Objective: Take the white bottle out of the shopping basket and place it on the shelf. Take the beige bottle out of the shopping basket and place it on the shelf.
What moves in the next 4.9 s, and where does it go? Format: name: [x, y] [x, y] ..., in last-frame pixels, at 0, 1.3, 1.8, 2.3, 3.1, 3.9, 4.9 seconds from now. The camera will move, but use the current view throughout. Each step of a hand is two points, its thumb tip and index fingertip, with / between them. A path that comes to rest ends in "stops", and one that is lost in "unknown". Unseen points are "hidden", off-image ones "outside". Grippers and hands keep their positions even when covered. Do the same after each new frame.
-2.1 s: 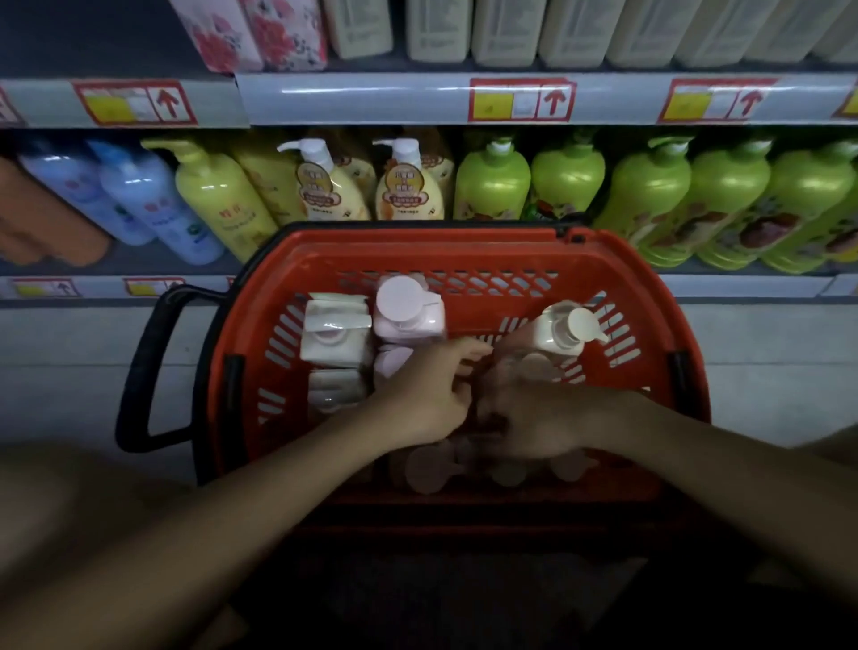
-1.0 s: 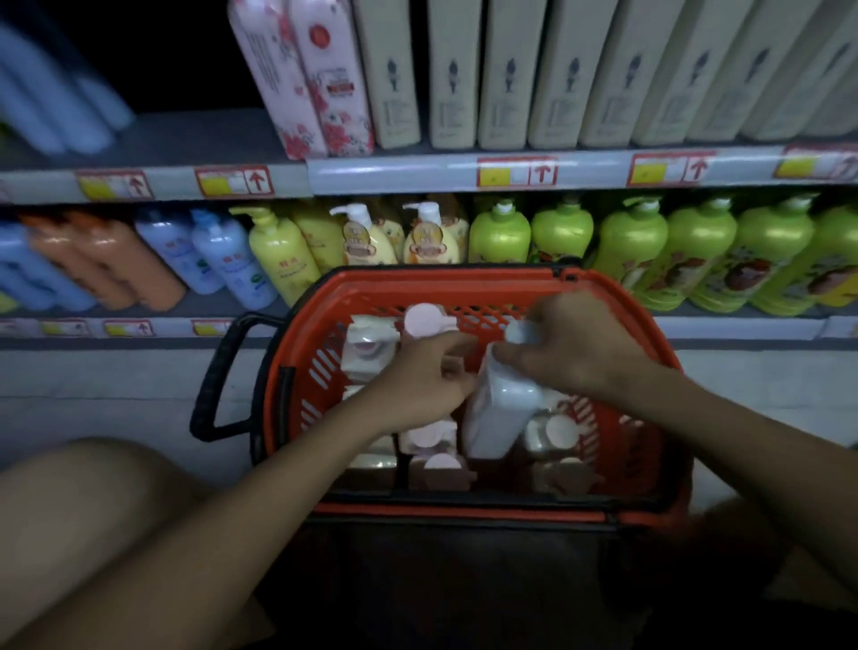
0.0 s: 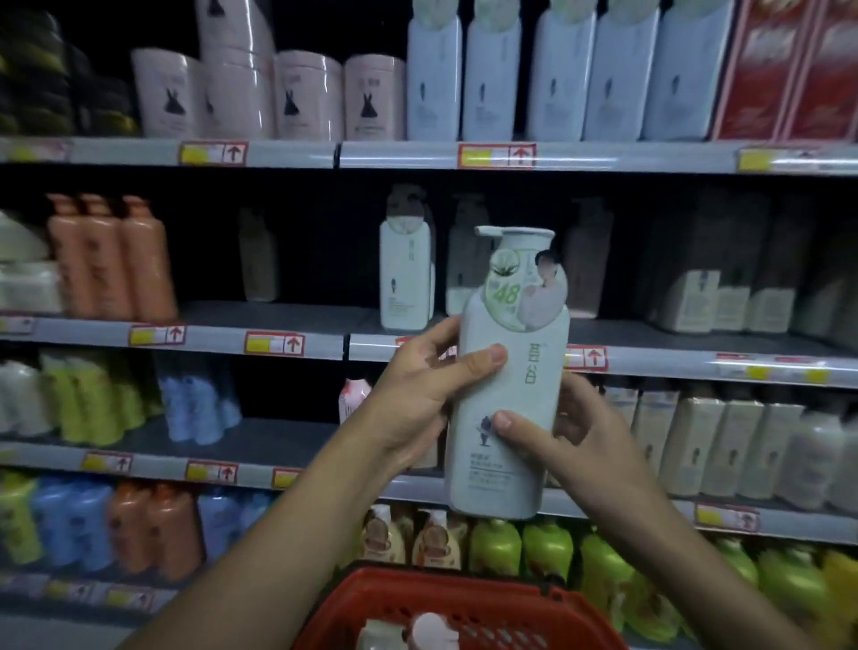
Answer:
white pump bottle: [507, 389] [478, 273] [478, 272] [476, 272] [471, 271] [472, 282] [472, 282]
left hand: [498, 361]/[499, 330] [467, 270]/[456, 245] [467, 287]/[450, 250] [476, 323]/[482, 292] [471, 326]/[480, 302] [469, 419]/[469, 391] outside
right hand: [501, 428]/[519, 380] [475, 279]/[491, 258] [477, 274]/[487, 260] [488, 309]/[495, 300] [481, 318]/[478, 316] [479, 426]/[479, 410] outside

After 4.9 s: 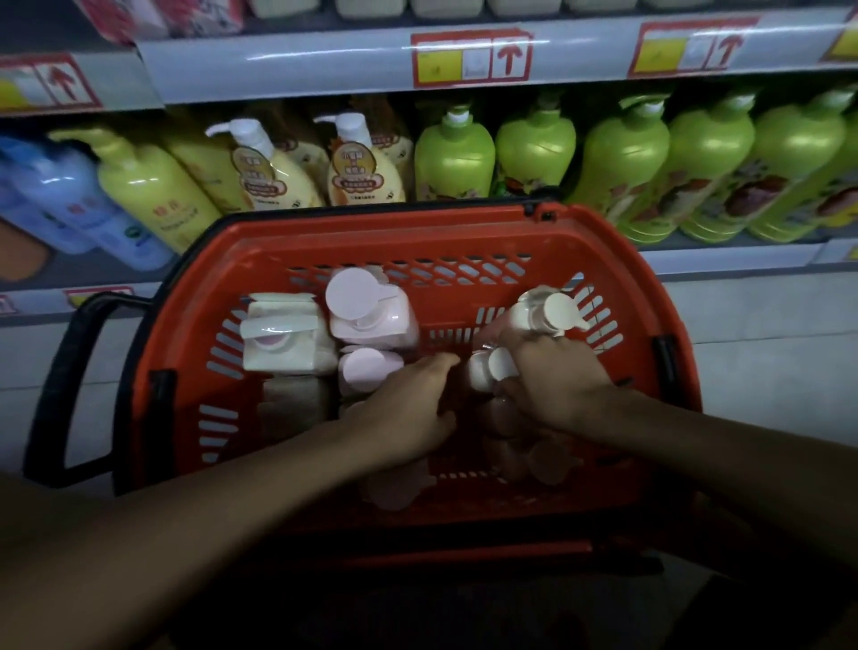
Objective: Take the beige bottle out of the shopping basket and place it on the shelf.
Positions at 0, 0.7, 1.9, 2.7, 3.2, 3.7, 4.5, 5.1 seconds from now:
beige pump bottle: [530, 322] [482, 263] [345, 70] hidden hidden hidden hidden hidden
left hand: [456, 412]/[457, 365] [511, 330]/[439, 238] [359, 196]/[370, 90] unknown
right hand: [501, 373]/[499, 338] [443, 168]/[543, 188] [380, 194]/[416, 115] unknown

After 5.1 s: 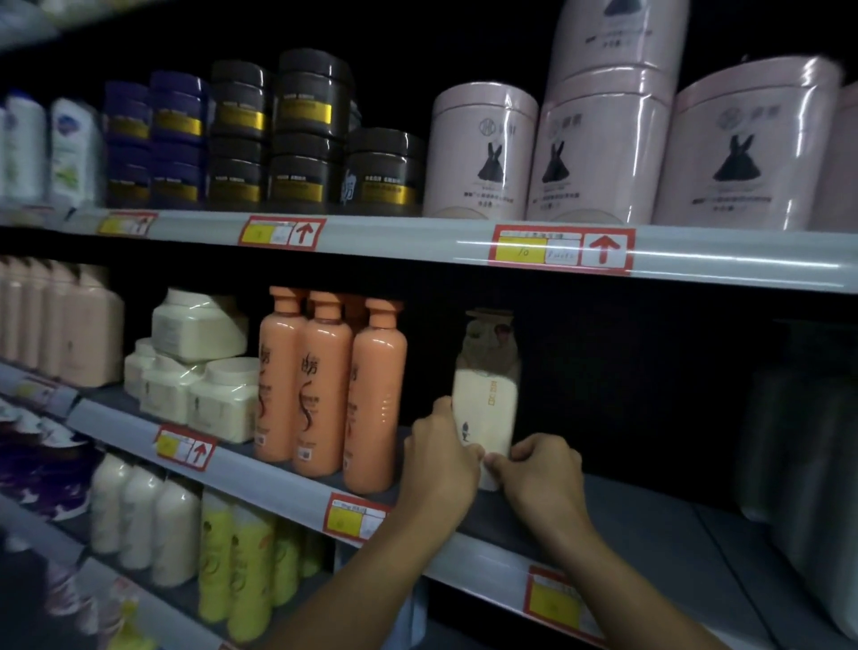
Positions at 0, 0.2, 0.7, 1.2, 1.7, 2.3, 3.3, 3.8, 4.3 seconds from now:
left hand: [478, 445]/[460, 403] [474, 439]/[458, 400] [471, 440]/[450, 401] [704, 543]/[675, 484] outside unknown
right hand: [486, 454]/[503, 467] [484, 446]/[499, 455] [487, 444]/[502, 434] [752, 570]/[735, 571] outside unknown

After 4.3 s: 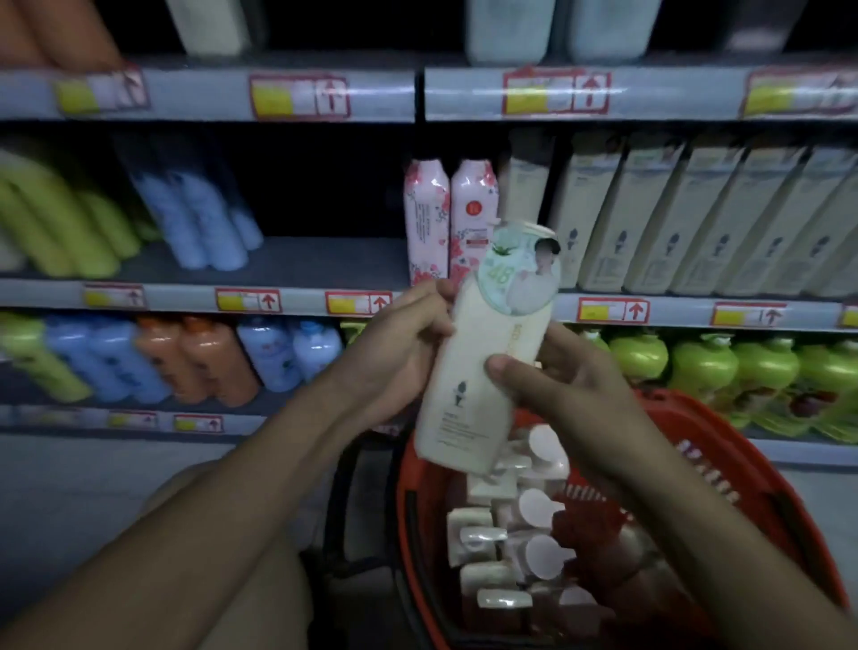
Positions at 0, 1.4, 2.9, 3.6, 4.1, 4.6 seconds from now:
beige pump bottle: [485, 359] outside outside hidden hidden hidden
left hand: [458, 335]/[459, 288] outside outside [477, 272]/[474, 255] [613, 439]/[615, 413] [617, 475]/[625, 453]
right hand: [489, 366]/[495, 327] outside outside [493, 270]/[491, 263] [620, 451]/[620, 446] [656, 556]/[655, 524]

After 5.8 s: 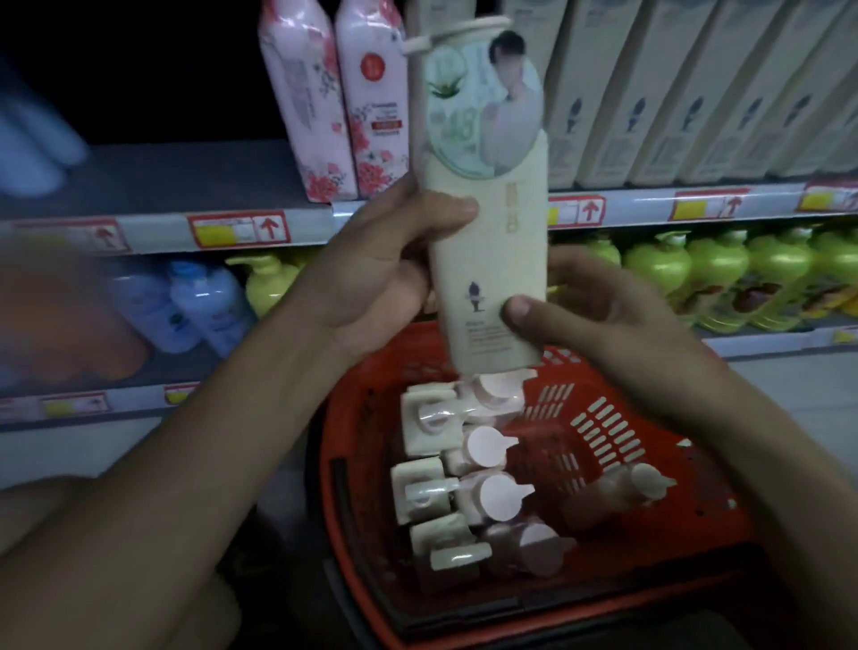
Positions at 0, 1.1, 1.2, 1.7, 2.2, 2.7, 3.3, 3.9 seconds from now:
beige pump bottle: [487, 221] hidden hidden outside outside outside outside outside
left hand: [465, 227]/[481, 188] outside outside outside outside outside outside [518, 346]/[509, 280]
right hand: [505, 294]/[509, 263] outside outside outside outside outside outside [553, 328]/[560, 321]

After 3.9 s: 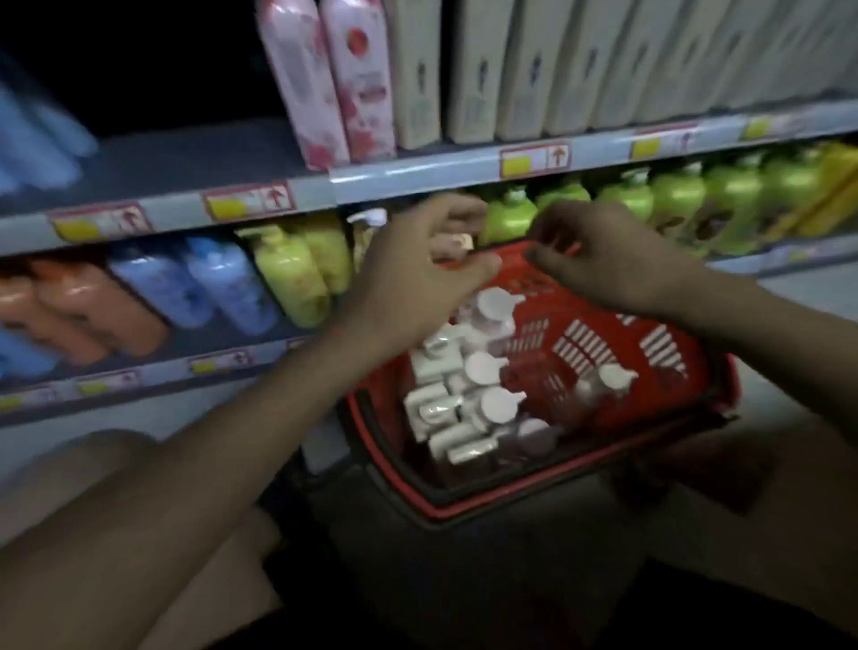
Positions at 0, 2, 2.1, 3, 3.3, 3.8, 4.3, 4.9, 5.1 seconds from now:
beige pump bottle: [593, 391] hidden hidden [403, 115] outside outside outside outside outside

